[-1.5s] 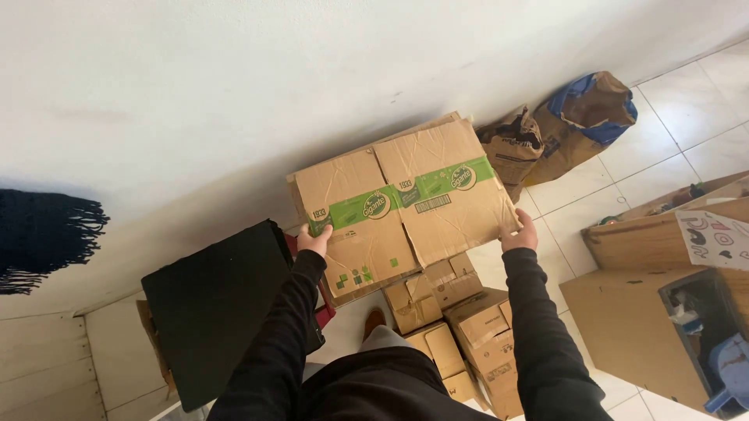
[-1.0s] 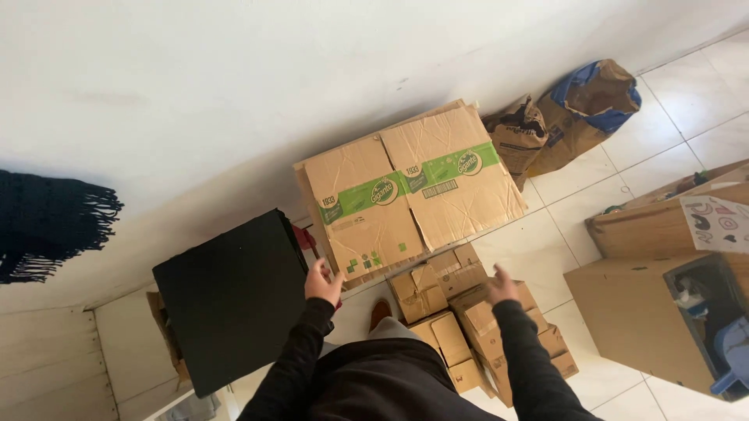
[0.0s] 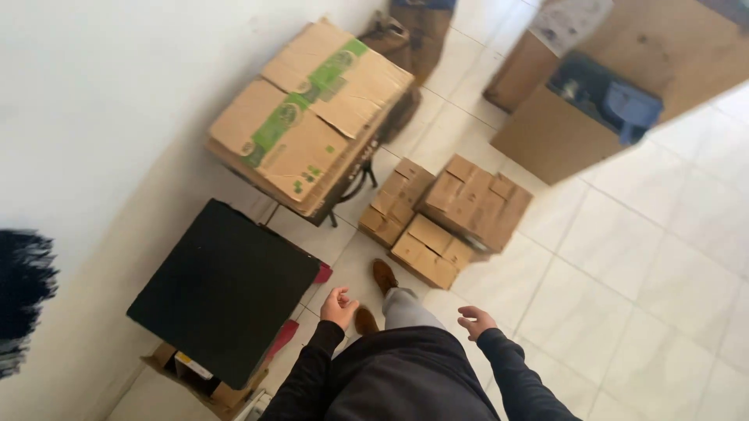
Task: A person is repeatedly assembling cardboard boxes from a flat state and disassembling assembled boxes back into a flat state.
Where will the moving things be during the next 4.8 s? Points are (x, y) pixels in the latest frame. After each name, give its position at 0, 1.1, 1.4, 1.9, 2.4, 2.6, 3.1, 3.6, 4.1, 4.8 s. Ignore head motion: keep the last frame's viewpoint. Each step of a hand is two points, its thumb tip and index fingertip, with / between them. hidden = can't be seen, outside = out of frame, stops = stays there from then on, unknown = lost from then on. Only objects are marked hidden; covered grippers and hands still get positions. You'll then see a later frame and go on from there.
red Pepas cardboard box: (432, 251) (432, 251) (432, 251) (444, 262) (453, 280) (459, 282) (418, 284) (307, 327) (239, 318) (210, 290)
left hand: (359, 301)/(349, 289) (427, 251)/(420, 245) (423, 249)/(417, 241) (427, 245)/(409, 240) (429, 263)/(409, 259) (429, 274)/(409, 267) (382, 308)/(360, 308) (272, 393)/(252, 393) (211, 388)/(188, 396) (180, 350)/(153, 361)
right hand: (455, 319)/(456, 307) (490, 297)/(490, 290) (466, 292)/(469, 288) (461, 272)/(472, 276) (488, 294)/(493, 289) (509, 296)/(506, 287) (472, 271)/(467, 254) (351, 302)/(344, 275) (274, 288)/(268, 262) (235, 257)/(238, 234)

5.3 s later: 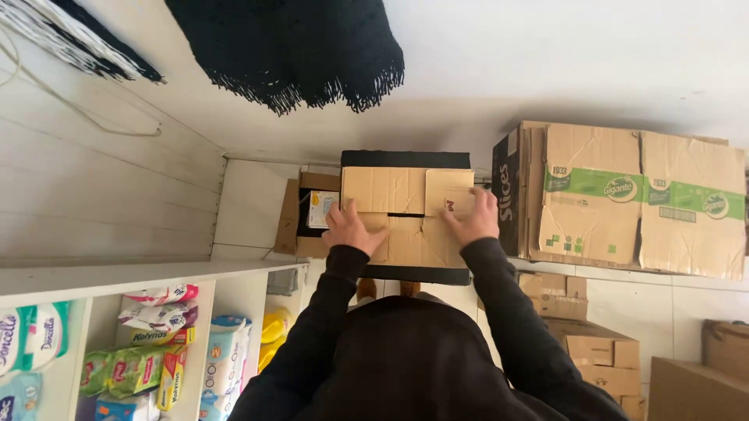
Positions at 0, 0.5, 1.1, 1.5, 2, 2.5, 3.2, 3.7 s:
red Pepas cardboard box: (406, 216) (405, 216) (405, 216) (406, 219) (406, 217) (409, 225) (420, 183) (416, 213)
left hand: (385, 232)/(352, 201) (395, 237)/(361, 215) (369, 233)/(351, 210) (319, 211)/(326, 187) (319, 182)/(337, 195) (320, 169)/(338, 168) (319, 197)/(325, 183) (336, 213)/(342, 208)
right hand: (440, 211)/(471, 190) (413, 205)/(457, 191) (466, 198)/(473, 193) (518, 198)/(514, 192) (517, 187)/(507, 189) (519, 188)/(491, 188) (522, 202)/(497, 178) (493, 228)/(486, 212)

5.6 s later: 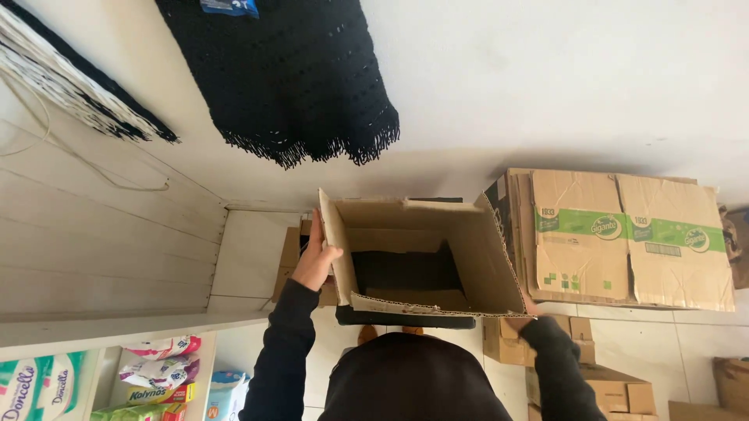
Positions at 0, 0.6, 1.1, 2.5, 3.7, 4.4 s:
red Pepas cardboard box: (415, 257) (403, 250) (401, 260) (371, 258) (563, 265) (603, 235)
left hand: (343, 247)/(315, 208) (311, 240)/(293, 211) (290, 245)/(259, 207) (266, 241)/(254, 230) (462, 244)/(452, 212) (531, 231)/(506, 205)
right hand: (501, 302)/(504, 295) (483, 299)/(492, 289) (509, 283)/(518, 256) (454, 320)/(467, 301) (690, 329)/(724, 322) (716, 274)/(724, 257)

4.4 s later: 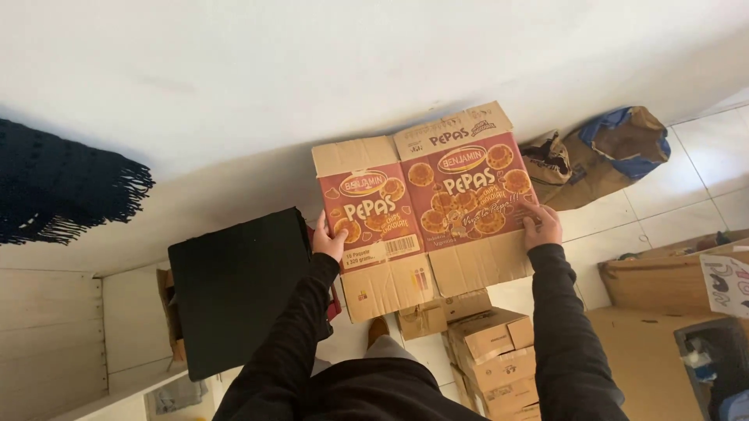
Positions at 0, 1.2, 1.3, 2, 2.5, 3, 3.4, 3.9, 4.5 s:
brown Topline cardboard box: (494, 336) (494, 336) (494, 336) (494, 336) (494, 336) (494, 336) (494, 336) (494, 336) (506, 361)
left hand: (349, 230)/(323, 210) (353, 230)/(340, 210) (353, 229)/(339, 210) (331, 300)/(330, 297) (355, 391)/(355, 386) (403, 417)/(401, 413) (465, 382)/(461, 376) (495, 347)/(490, 334) (496, 355)/(488, 336)
right hand: (524, 218)/(524, 201) (469, 216)/(481, 192) (469, 216)/(481, 194) (458, 315)/(460, 300) outside outside outside (497, 398)/(498, 393) (502, 394)/(508, 387)

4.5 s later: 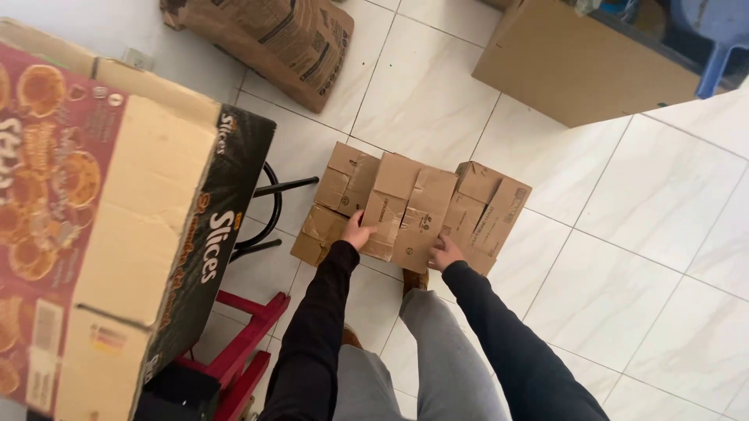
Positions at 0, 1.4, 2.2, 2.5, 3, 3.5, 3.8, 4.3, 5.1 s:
brown Topline cardboard box: (407, 213) outside outside outside outside outside outside outside outside
left hand: (382, 226)/(368, 211) outside outside outside outside outside outside outside outside
right hand: (427, 248)/(434, 230) outside outside outside outside outside outside outside outside

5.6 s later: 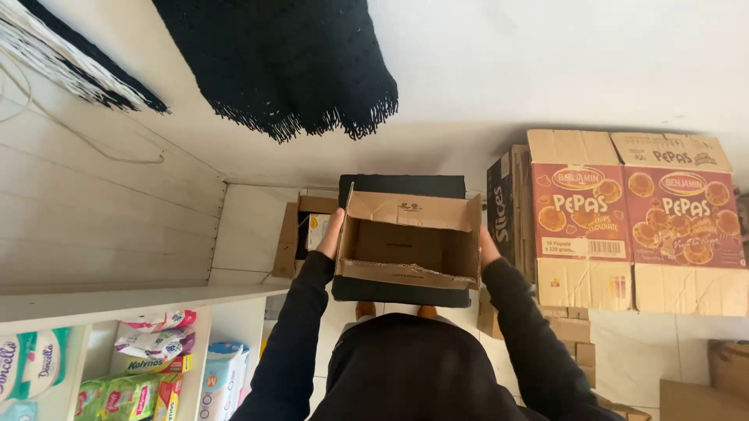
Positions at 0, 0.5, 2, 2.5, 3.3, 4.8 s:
brown Topline cardboard box: (410, 239) (418, 218) (413, 239) (413, 238) (407, 239) (417, 229)
left hand: (337, 207)/(334, 213) (329, 212)/(347, 215) (344, 238)/(342, 225) (407, 254)/(365, 198) (384, 246)/(349, 188) (335, 209)/(319, 192)
right hand: (466, 224)/(457, 221) (501, 214)/(483, 209) (488, 232)/(478, 220) (418, 229)/(473, 196) (435, 219)/(471, 204) (450, 282)/(471, 256)

